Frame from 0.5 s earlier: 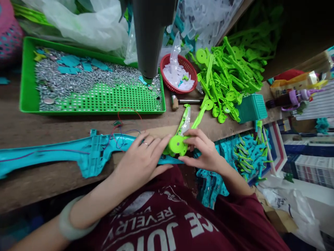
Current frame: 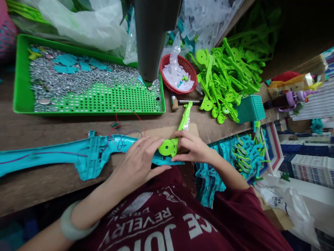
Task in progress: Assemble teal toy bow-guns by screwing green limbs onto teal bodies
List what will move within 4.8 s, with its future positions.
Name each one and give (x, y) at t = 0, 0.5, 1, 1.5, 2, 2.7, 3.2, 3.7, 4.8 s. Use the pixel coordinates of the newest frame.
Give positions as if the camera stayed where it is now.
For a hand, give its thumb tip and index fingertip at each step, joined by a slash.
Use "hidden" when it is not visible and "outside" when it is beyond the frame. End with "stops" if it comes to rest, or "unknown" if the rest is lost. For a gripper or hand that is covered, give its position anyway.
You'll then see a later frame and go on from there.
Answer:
green limb cover with round disc: (176, 137) (178, 136) (186, 136) (184, 136) (185, 133) (186, 131) (183, 132) (177, 130) (158, 131)
green limb half with clear blade: (184, 124) (184, 124) (191, 140) (187, 141) (187, 138) (189, 136) (187, 137) (182, 135) (163, 132)
grey hanging electric screwdriver: (151, 33) (151, 33) (151, 33) (151, 33) (151, 33) (151, 33) (151, 33) (151, 33) (161, 20)
left hand: (169, 163)/(165, 140) (168, 165)/(166, 152) (169, 168)/(169, 157) (178, 149)/(173, 147) (178, 149)/(174, 147) (179, 148)/(174, 147) (185, 139)/(179, 144) (176, 134)/(172, 136) (131, 161)/(144, 150)
right hand: (172, 164)/(179, 152) (182, 142)/(185, 134) (193, 119)/(192, 124) (190, 127)/(188, 126) (181, 140)/(182, 142) (192, 124)/(188, 123) (195, 110)/(192, 114) (201, 101)/(200, 101) (100, 23)/(121, 15)

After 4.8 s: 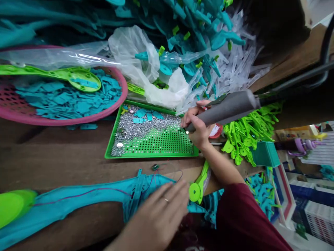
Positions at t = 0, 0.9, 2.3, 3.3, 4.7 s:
grey hanging electric screwdriver: (224, 111) (211, 111) (247, 145) (207, 109) hidden
left hand: (181, 211)/(189, 197) (198, 208)/(203, 192) (185, 217)/(196, 199) (188, 205)/(197, 190) outside/(110, 236)
right hand: (192, 114)/(199, 104) (186, 115)/(191, 107) (225, 149)/(227, 140) (183, 113)/(190, 106) unknown

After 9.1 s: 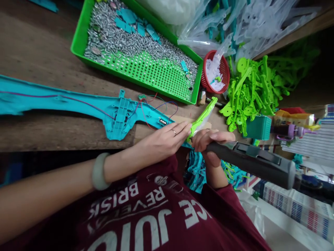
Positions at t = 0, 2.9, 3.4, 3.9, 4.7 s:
green limb cover with round disc: (199, 122) hidden hidden (198, 122) (207, 134)
green limb half with clear blade: (204, 125) hidden hidden (205, 127) (220, 144)
grey hanging electric screwdriver: (250, 162) hidden hidden (327, 131) (265, 48)
teal bow body with wires: (120, 116) (120, 116) (120, 116) (120, 116) (105, 114)

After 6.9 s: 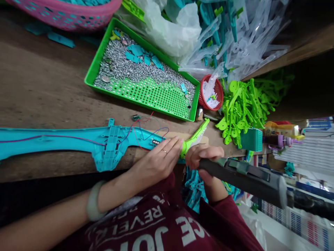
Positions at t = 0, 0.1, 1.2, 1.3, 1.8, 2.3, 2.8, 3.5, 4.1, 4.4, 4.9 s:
green limb cover with round disc: (193, 139) (194, 137) (200, 135) stops
grey hanging electric screwdriver: (243, 179) (244, 177) outside stops
teal bow body with wires: (110, 145) (110, 145) (115, 145) (121, 143) (111, 149) (115, 148) (121, 151) (122, 139) (119, 136) stops
small wired circuit board: (136, 118) (136, 118) hidden hidden (128, 132) (117, 124) (139, 137) (133, 130) (135, 131) (135, 131) hidden
left hand: (174, 157)/(185, 147) (174, 159)/(186, 148) (107, 160)/(110, 147) (118, 160)/(121, 149) (110, 155)/(111, 142) (111, 131)/(117, 122) (134, 144)/(135, 128) (120, 149)/(122, 145) (122, 160)/(127, 150) (121, 162)/(128, 150) (124, 160)/(132, 149)
right hand: (197, 175)/(198, 156) (196, 176)/(191, 159) (132, 129)/(136, 127) (133, 136)/(128, 132) (127, 139)/(120, 141) (139, 143)/(148, 142) (150, 154)/(143, 149) (134, 134)/(134, 133) (133, 134)/(134, 134) (134, 132)/(133, 135) (136, 149)/(137, 134)

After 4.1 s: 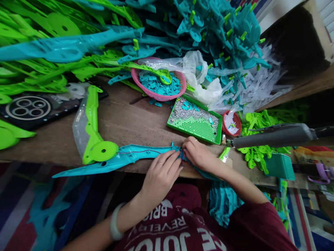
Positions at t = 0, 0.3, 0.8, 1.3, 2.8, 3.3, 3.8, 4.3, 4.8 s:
teal bow body with wires: (175, 151) (175, 151) (176, 152) (181, 156) (183, 156) (185, 157) (184, 159) (181, 158) (176, 161)
left hand: (180, 166)/(182, 160) (178, 168)/(183, 160) (179, 167)/(183, 160) (178, 158)/(175, 161) (180, 154)/(177, 157) (179, 155)/(185, 153) (184, 157)/(180, 156) (183, 154)/(180, 155) (183, 152)/(180, 154)
right hand: (184, 150)/(183, 150) (184, 149)/(182, 151) (187, 160)/(186, 150) (185, 164)/(185, 158) (195, 154)/(193, 154) (203, 147)/(200, 149) (202, 166)/(200, 158) (194, 160)/(191, 161) (188, 152)/(188, 156)

